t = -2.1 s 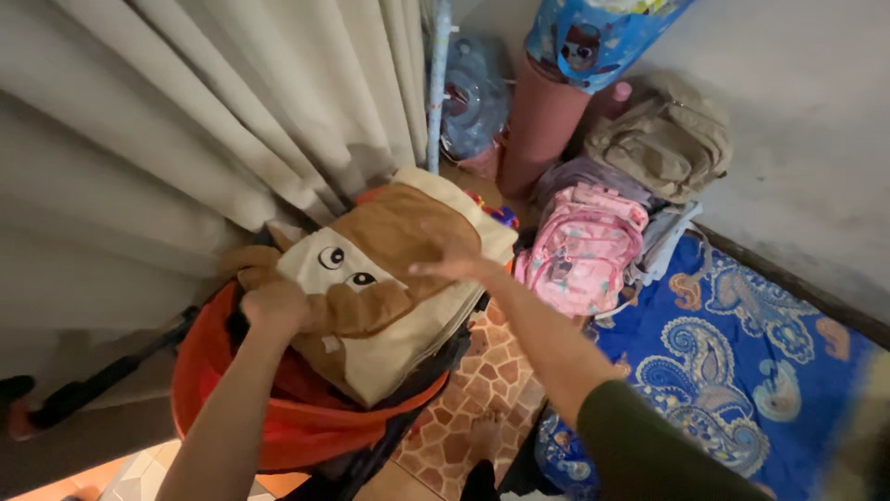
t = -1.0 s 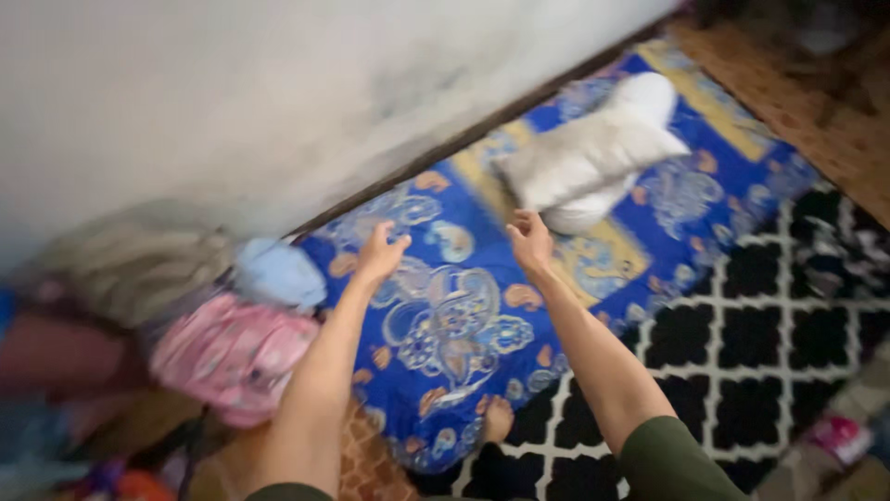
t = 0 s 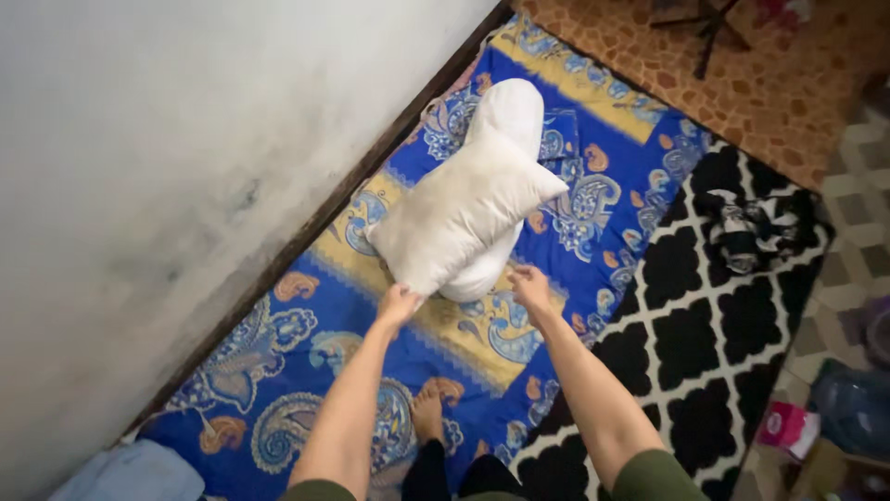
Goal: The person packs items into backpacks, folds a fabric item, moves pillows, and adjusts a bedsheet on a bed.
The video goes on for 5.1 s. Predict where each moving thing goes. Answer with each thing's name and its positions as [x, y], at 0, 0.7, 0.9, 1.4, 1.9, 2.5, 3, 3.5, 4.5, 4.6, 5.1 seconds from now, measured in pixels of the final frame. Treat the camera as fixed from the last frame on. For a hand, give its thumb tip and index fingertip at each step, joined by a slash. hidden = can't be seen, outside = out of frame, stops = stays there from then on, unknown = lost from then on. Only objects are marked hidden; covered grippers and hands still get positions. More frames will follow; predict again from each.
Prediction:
white rectangular pillow: [462, 212] [453, 202] [451, 196] [429, 181] [381, 204] [189, 282] outside outside outside outside outside
white bolster pillow: [498, 230] [498, 230] [498, 230] [481, 205] [488, 176] [449, 209] [328, 303] outside hidden hidden hidden
left hand: [420, 294]/[411, 287] [459, 237]/[468, 254] [441, 203]/[460, 209] [403, 191]/[416, 182] [352, 204]/[363, 197] [137, 303]/[164, 282] outside outside outside outside outside
right hand: [509, 276]/[511, 270] [502, 206]/[523, 213] [489, 187]/[510, 192] [487, 213]/[522, 211] [492, 184]/[502, 188] [458, 105]/[449, 117] [397, 159]/[357, 161] [136, 364]/[57, 377] outside outside outside

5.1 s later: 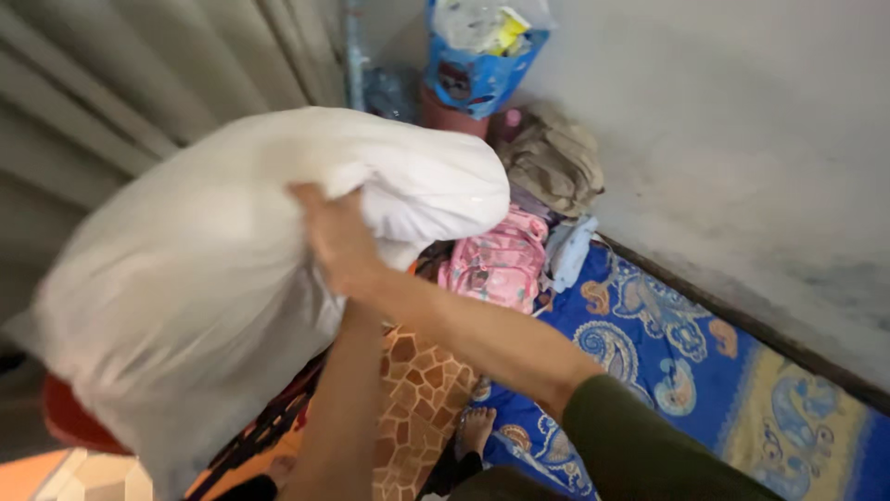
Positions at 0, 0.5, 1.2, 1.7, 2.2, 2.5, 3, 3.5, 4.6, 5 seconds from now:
white rectangular pillow: [222, 397] [232, 372] [258, 357] [258, 357] hidden hidden hidden hidden hidden hidden
white bolster pillow: [264, 223] [232, 222] [242, 235] [242, 235] hidden hidden hidden hidden hidden hidden
blue and yellow paisley bedsheet: [723, 390] [723, 390] [723, 390] [723, 390] [723, 390] [723, 390] [723, 390] [723, 390] [611, 396] [612, 392]
left hand: [394, 223]/[394, 219] [284, 229]/[275, 220] [401, 249]/[410, 242] [662, 385]/[660, 385] [661, 489]/[656, 475] [615, 390]/[615, 384] [575, 301]/[580, 289] [572, 272]/[583, 259] [577, 259]/[577, 248] [589, 275]/[586, 252]
right hand: [301, 200]/[303, 191] [258, 273]/[253, 228] [405, 227]/[413, 188] [713, 436]/[724, 428] outside [649, 487]/[647, 484] [572, 355]/[577, 356] [547, 320]/[555, 316] [548, 315]/[550, 321] [560, 310]/[568, 307]

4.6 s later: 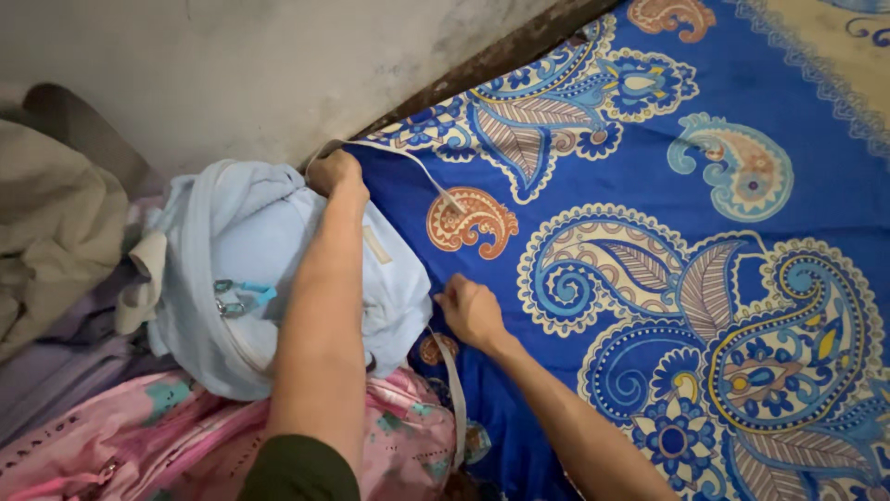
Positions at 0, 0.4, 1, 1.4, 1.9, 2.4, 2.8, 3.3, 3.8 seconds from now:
blue and yellow paisley bedsheet: [667, 250] [663, 248] [806, 297] [806, 297] [806, 297] [678, 231] [650, 153] [648, 151] [629, 142]
left hand: [361, 177]/[339, 166] [396, 169]/[347, 154] [419, 170]/[403, 140] [688, 239]/[699, 226] [607, 235]/[621, 220] [460, 206]/[422, 166] [439, 178]/[408, 152] [467, 164]/[453, 124] [452, 149]/[436, 124]
right hand: [439, 296]/[453, 297] [429, 276]/[432, 254] [493, 247]/[495, 246] outside/[889, 348] [846, 345]/[872, 339] [478, 203]/[484, 172] [518, 88]/[539, 87] [557, 58]/[566, 73] [528, 69]/[525, 73]

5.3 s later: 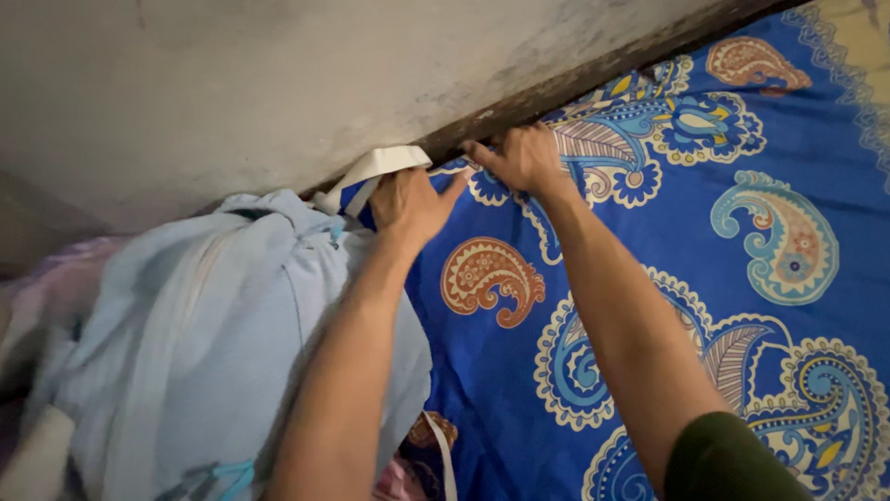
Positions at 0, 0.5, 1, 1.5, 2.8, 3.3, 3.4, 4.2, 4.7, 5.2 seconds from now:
blue and yellow paisley bedsheet: [681, 264] [692, 266] [695, 309] [695, 309] [695, 309] [695, 309] outside outside outside outside
left hand: [465, 179]/[422, 170] [443, 178]/[412, 163] [432, 182]/[424, 155] [513, 228]/[513, 222] outside outside outside outside outside outside
right hand: [466, 150]/[497, 153] [485, 140]/[506, 134] [431, 257]/[439, 209] [538, 322]/[547, 286] outside outside outside outside outside outside

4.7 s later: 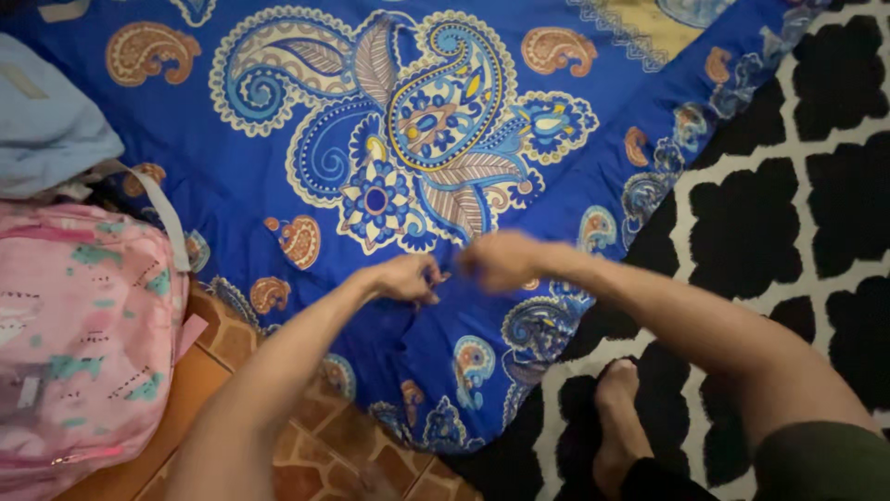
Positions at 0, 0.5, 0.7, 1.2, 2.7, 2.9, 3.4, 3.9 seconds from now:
blue and yellow paisley bedsheet: [445, 146] [471, 128] outside outside outside outside [550, 4] [542, 6]
left hand: [432, 305]/[435, 286] [443, 281]/[435, 261] [479, 205]/[470, 193] [519, 42]/[509, 34] outside outside outside outside
right hand: [491, 289]/[467, 278] [527, 190]/[521, 176] [560, 111]/[550, 90] [620, 4]/outside outside outside outside outside

